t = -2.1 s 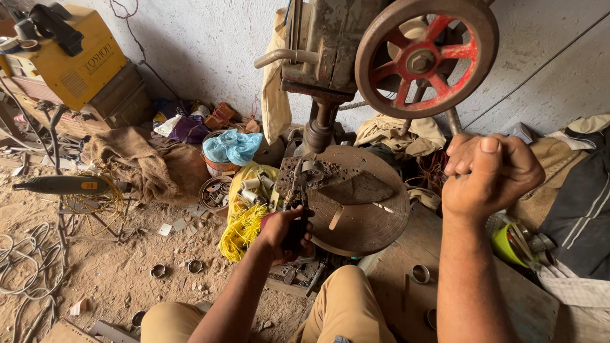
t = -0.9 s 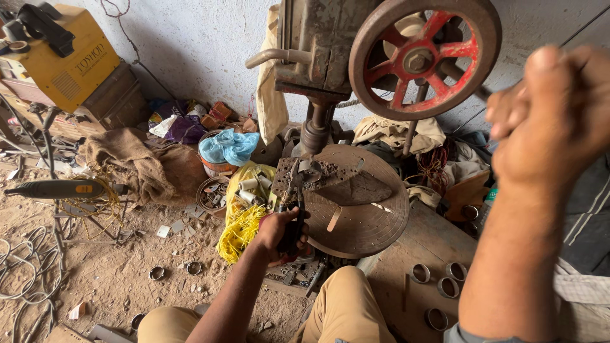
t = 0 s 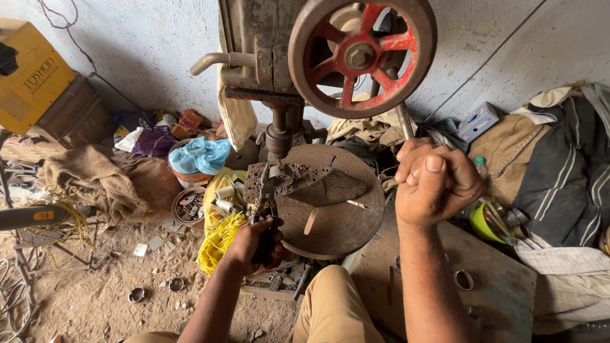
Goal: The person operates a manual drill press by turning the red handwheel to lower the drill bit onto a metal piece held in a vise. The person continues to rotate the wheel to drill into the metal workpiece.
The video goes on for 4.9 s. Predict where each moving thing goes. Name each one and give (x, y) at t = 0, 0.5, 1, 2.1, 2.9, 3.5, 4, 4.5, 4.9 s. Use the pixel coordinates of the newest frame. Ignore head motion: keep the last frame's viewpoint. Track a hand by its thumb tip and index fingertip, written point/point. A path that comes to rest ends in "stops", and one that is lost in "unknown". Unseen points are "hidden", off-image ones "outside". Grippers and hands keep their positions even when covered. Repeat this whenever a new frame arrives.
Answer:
steel drill press feed lever: (404, 124) (401, 116) (418, 83) (385, 131) (403, 96) (425, 72) (418, 74) stops
right hand: (436, 158)/(424, 174) (434, 121)/(421, 155) (480, 27)/(468, 79) (417, 163)/(411, 169) (461, 79)/(452, 102) (494, 12)/(481, 40) (478, 8)/(469, 52) (476, 17)/(470, 56) (474, 21)/(464, 61)

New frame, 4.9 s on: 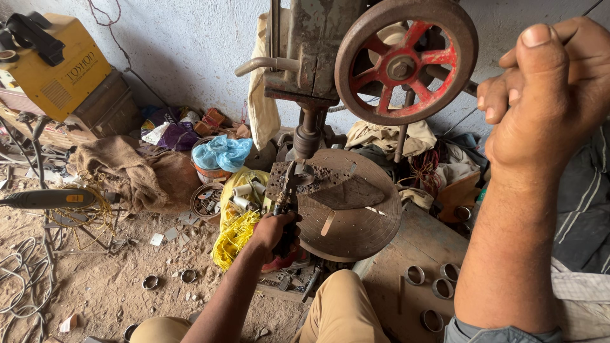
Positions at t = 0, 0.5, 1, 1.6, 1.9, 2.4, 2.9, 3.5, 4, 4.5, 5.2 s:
steel drill press feed lever: (471, 89) (469, 88) (472, 84) (432, 132) (431, 132) (472, 81) (474, 85) (427, 139) (466, 100) (464, 96) (426, 137)
right hand: (536, 39)/(519, 76) (532, 38)/(513, 79) (538, 38)/(526, 69) (461, 169)/(454, 170) (462, 166)/(451, 169) (545, 30)/(531, 52) (536, 41)/(523, 62) (454, 174)/(450, 173) (512, 76)/(509, 96) (517, 57)/(509, 85) (447, 173)/(442, 173)

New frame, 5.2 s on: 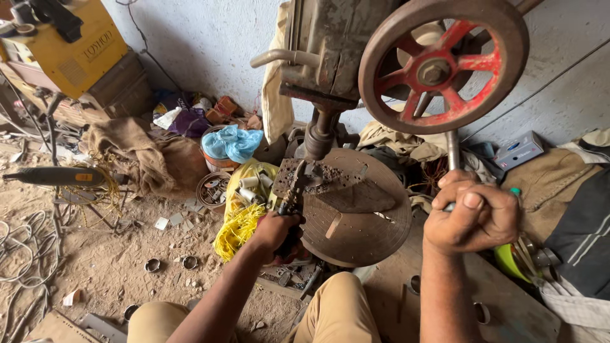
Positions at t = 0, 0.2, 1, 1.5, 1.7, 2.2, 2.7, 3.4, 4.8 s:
steel drill press feed lever: (453, 151) (455, 151) (510, 117) (460, 153) (459, 151) (455, 147) (453, 149) (466, 148) (455, 151)
right hand: (475, 194)/(468, 193) (476, 193)/(470, 191) (595, 98)/(570, 113) (488, 193)/(480, 193) (489, 191)/(482, 190) (494, 193)/(485, 191) (481, 198)/(456, 200) (484, 184)/(462, 170) (480, 216)/(450, 209)

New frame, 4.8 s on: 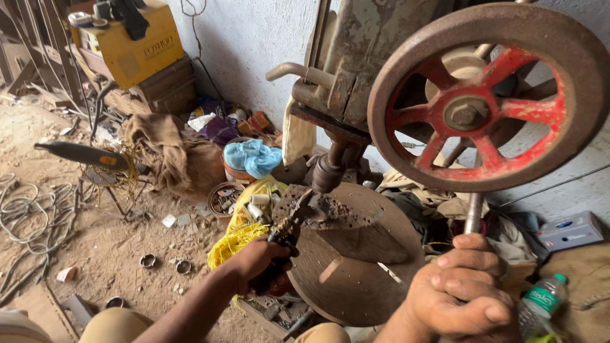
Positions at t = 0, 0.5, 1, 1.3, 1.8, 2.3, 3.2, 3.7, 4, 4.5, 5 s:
steel drill press feed lever: (474, 214) (485, 228) (494, 217) (495, 197) (479, 200) (488, 206) (480, 207) (499, 198) (506, 210) (478, 201) (467, 206)
right hand: (493, 309)/(457, 287) (509, 320)/(461, 300) (517, 303)/(459, 281) (456, 210)/(467, 227) (424, 207)/(479, 171) (446, 207)/(483, 185) (436, 209)/(482, 182) (466, 207)/(470, 204) (487, 194)/(480, 201) (460, 209)/(488, 168) (441, 201)/(458, 193)

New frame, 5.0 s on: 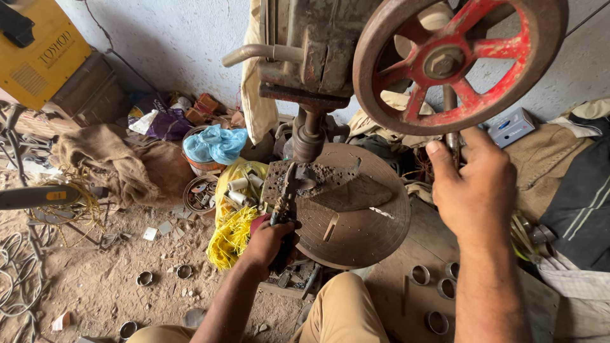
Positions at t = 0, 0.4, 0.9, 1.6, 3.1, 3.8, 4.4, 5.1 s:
left hand: (290, 225)/(296, 229) (289, 224)/(296, 231) (290, 225)/(298, 226) (289, 231)/(289, 238) (294, 234)/(302, 228) stops
right hand: (431, 142)/(442, 132) (427, 145)/(437, 134) (422, 147)/(436, 131) (422, 148)/(440, 125) (434, 142)/(443, 124) (438, 143)/(443, 125) (437, 139)/(443, 131) (443, 137)/(442, 126)

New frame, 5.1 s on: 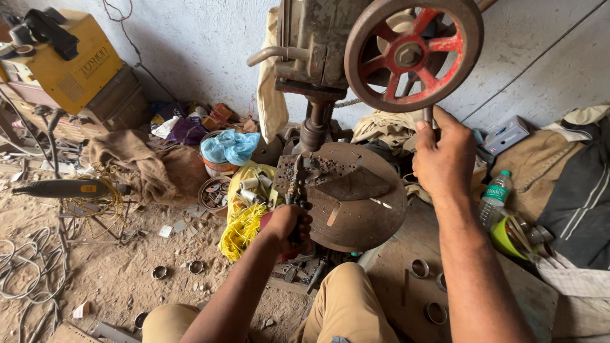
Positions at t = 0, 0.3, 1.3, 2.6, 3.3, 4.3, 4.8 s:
metal pliers with dark handles: (295, 194) (294, 194) (294, 192) (296, 190) (298, 189) (290, 210) (293, 203)
small metal ring: (308, 164) (307, 163) (308, 163) (309, 162) (308, 162) (312, 177) (296, 171)
steel drill press feed lever: (428, 117) (427, 117) (424, 115) (444, 118) (500, 21) (507, 22) (504, 26)
left hand: (305, 215)/(301, 214) (302, 214)/(306, 210) (300, 210)/(303, 205) (305, 206)/(303, 204) (309, 205)/(306, 203) (300, 242)/(307, 229) (299, 226)/(278, 211)
right hand: (419, 117)/(418, 109) (418, 123)/(417, 113) (414, 122)/(419, 109) (470, 115)/(461, 114) outside outside outside

